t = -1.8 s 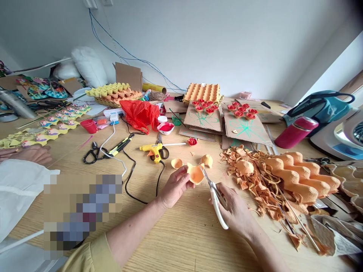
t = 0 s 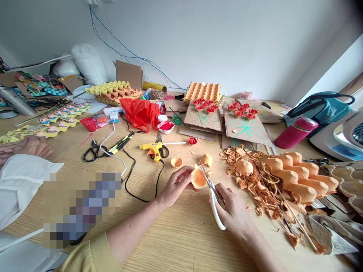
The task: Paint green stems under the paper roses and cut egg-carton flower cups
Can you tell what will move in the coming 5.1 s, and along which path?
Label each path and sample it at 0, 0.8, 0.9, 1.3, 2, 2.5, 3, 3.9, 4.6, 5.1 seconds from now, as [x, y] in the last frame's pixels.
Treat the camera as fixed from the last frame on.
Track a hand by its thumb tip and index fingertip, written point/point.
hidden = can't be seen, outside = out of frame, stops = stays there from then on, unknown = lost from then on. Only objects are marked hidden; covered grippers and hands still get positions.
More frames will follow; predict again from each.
orange egg-carton cup: [199, 178] [198, 174] [198, 174] [201, 179] [199, 175] [199, 175] [197, 175] [196, 172] [193, 169] [195, 171]
left hand: [192, 176]/[197, 175] [200, 183]/[196, 172] [200, 184]/[195, 172] [202, 191]/[199, 175] [201, 184]/[198, 171] [201, 184]/[198, 170] [193, 181]/[197, 170] [190, 174]/[197, 170] [187, 171]/[193, 167] [190, 173]/[193, 167]
right hand: [208, 196]/[218, 203] [209, 194]/[216, 204] [209, 195]/[215, 205] [208, 197]/[216, 202] [209, 193]/[214, 206] [214, 193]/[212, 205] [225, 188]/[215, 206] [214, 192]/[209, 206] [217, 189]/[210, 201] [208, 197]/[214, 203]

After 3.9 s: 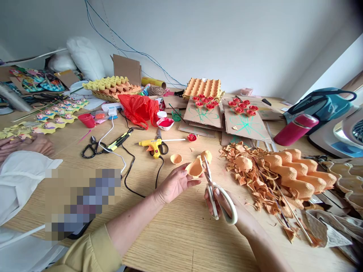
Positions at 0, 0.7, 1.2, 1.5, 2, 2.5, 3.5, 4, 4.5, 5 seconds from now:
white-handled scissors: [212, 185] [215, 181] [212, 184] [210, 184] [210, 183] [210, 183] [211, 184] [211, 185] [215, 183] [231, 204]
orange egg-carton cup: [195, 168] [193, 165] [195, 167] [194, 168] [196, 172] [196, 173] [198, 175] [195, 170] [185, 159] [182, 158]
left hand: [189, 170]/[196, 167] [186, 167]/[192, 163] [189, 169]/[192, 164] [189, 169]/[193, 163] [195, 177]/[197, 167] [193, 177]/[198, 167] [195, 178]/[197, 169] [190, 171]/[195, 166] [184, 163]/[185, 158] [179, 160]/[184, 158]
right hand: [213, 188]/[208, 202] [216, 185]/[209, 197] [207, 193]/[213, 199] [207, 195]/[214, 199] [207, 194]/[215, 197] [209, 195]/[217, 200] [208, 194]/[217, 199] [209, 192]/[219, 201] [215, 194]/[224, 202] [225, 210]/[236, 219]

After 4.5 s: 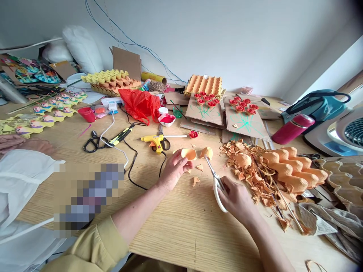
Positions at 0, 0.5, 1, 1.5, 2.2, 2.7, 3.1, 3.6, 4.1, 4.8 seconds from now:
white-handled scissors: [216, 178] [231, 197] [225, 192] [231, 184] [218, 160] [219, 160] [222, 159] [220, 158] [219, 160] [216, 161]
orange egg-carton cup: [189, 154] [186, 153] [185, 154] [196, 162] [204, 175] [202, 177] [187, 159] [191, 164] stops
small trimmed orange egg-carton cup: [178, 155] [178, 155] [178, 155] [178, 155] [178, 155] [178, 155] [178, 155] [178, 155] [181, 154] [192, 162]
left hand: [188, 158]/[188, 153] [183, 154]/[187, 153] [183, 155]/[187, 154] [195, 165]/[196, 157] [206, 184]/[205, 168] [204, 188]/[205, 172] [188, 163]/[190, 153] [184, 165]/[190, 152] [179, 159]/[184, 153] [194, 172]/[193, 162]
right hand: [216, 188]/[225, 195] [225, 203]/[235, 211] [222, 197]/[230, 206] [229, 190]/[238, 198] [206, 174]/[210, 169] [208, 174]/[211, 168] [211, 172]/[213, 168] [209, 173]/[212, 168] [209, 174]/[210, 169] [207, 176]/[208, 172]

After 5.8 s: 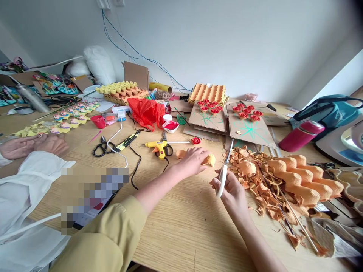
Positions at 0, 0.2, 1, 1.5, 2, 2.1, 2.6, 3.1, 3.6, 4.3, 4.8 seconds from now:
white-handled scissors: [225, 166] [228, 166] [221, 178] [218, 182] [217, 182] [216, 182] [217, 185] [217, 186] [215, 185] [215, 186] [217, 183]
rough-edged orange egg-carton cup: [210, 160] [212, 161] [200, 169] [199, 168] [204, 176] [204, 176] [202, 174] [198, 173] [198, 174] [198, 177] [201, 172]
left hand: [205, 167]/[210, 155] [213, 166]/[219, 159] [195, 164]/[201, 165] [194, 166]/[200, 164] [198, 174]/[205, 169] [198, 174]/[204, 170] [196, 171]/[202, 171] [193, 167]/[199, 168] [194, 166]/[199, 170] [196, 167]/[200, 171] [200, 181]/[202, 168]
right hand: [213, 179]/[215, 173] [216, 178]/[217, 172] [218, 188]/[222, 191] [217, 192]/[221, 194] [216, 194]/[219, 188] [216, 194]/[219, 189] [216, 195]/[224, 199] [217, 194]/[225, 201] [216, 195]/[223, 199] [214, 196]/[222, 201] [215, 194]/[224, 198]

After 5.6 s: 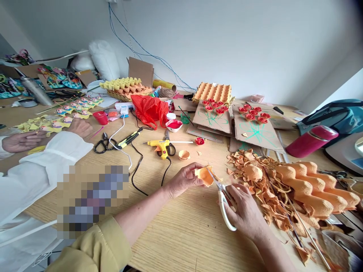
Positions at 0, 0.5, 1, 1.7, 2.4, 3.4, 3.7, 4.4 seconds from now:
left hand: [205, 183]/[205, 172] [198, 172]/[199, 170] [203, 177]/[201, 175] [206, 184]/[204, 172] [205, 182]/[203, 172] [209, 189]/[204, 174] [207, 185]/[204, 170] [200, 175]/[203, 167]
right hand: [219, 199]/[229, 206] [221, 197]/[232, 207] [220, 198]/[226, 203] [217, 197]/[225, 204] [219, 199]/[228, 206] [216, 197]/[223, 205] [216, 197]/[224, 207] [225, 194]/[215, 205]

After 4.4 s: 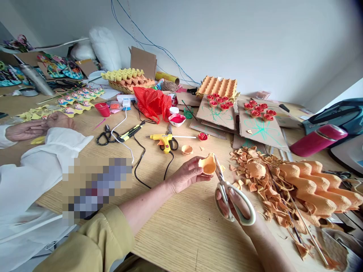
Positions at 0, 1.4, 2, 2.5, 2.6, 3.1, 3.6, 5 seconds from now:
rough-edged orange egg-carton cup: [208, 165] [206, 163] [209, 172] [206, 169] [206, 168] [209, 172] stops
left hand: [204, 170]/[206, 162] [200, 164]/[202, 161] [204, 171]/[207, 167] [202, 164]/[205, 164] [203, 167]/[205, 163] [212, 182]/[208, 169] [210, 177]/[210, 166] [211, 178]/[210, 165]
right hand: [228, 189]/[217, 199] [218, 194]/[225, 203] [219, 195]/[227, 202] [218, 195]/[229, 205] [217, 194]/[228, 204] [217, 192]/[226, 199] [218, 192]/[226, 202] [218, 191]/[222, 203]

